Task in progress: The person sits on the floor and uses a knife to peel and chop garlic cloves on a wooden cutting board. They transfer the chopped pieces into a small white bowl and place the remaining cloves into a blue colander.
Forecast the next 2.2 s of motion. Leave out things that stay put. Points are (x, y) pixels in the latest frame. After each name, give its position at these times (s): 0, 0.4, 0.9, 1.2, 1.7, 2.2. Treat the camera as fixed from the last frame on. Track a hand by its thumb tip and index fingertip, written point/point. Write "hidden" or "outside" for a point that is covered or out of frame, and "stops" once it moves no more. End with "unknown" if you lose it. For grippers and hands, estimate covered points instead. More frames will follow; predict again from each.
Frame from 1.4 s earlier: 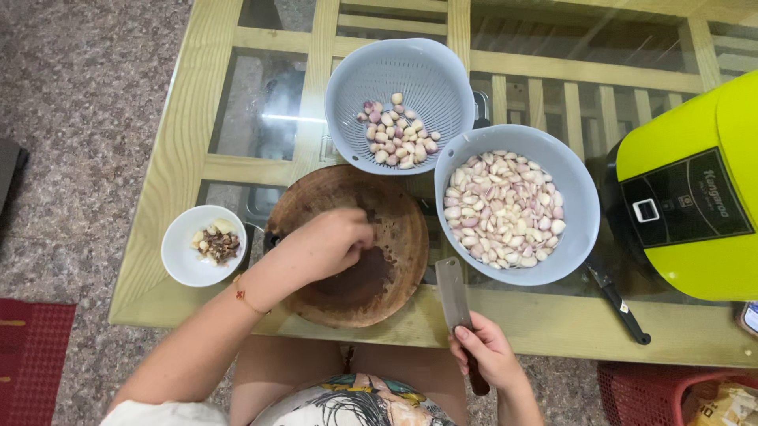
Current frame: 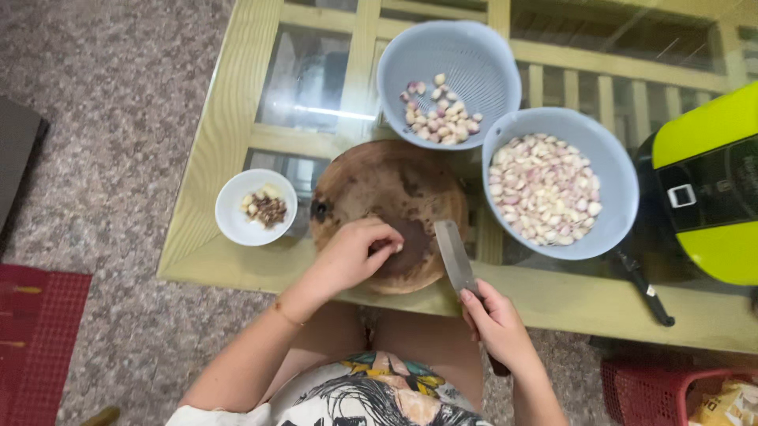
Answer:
cleaver with brown wooden handle: (463, 282) (421, 263) (415, 255) (407, 244) (418, 253) (402, 238)
right hand: (463, 292)/(470, 313) (428, 293)/(436, 295) (426, 286)/(434, 285) (419, 272)/(425, 272) (427, 283)/(435, 288) (411, 264)/(419, 267)

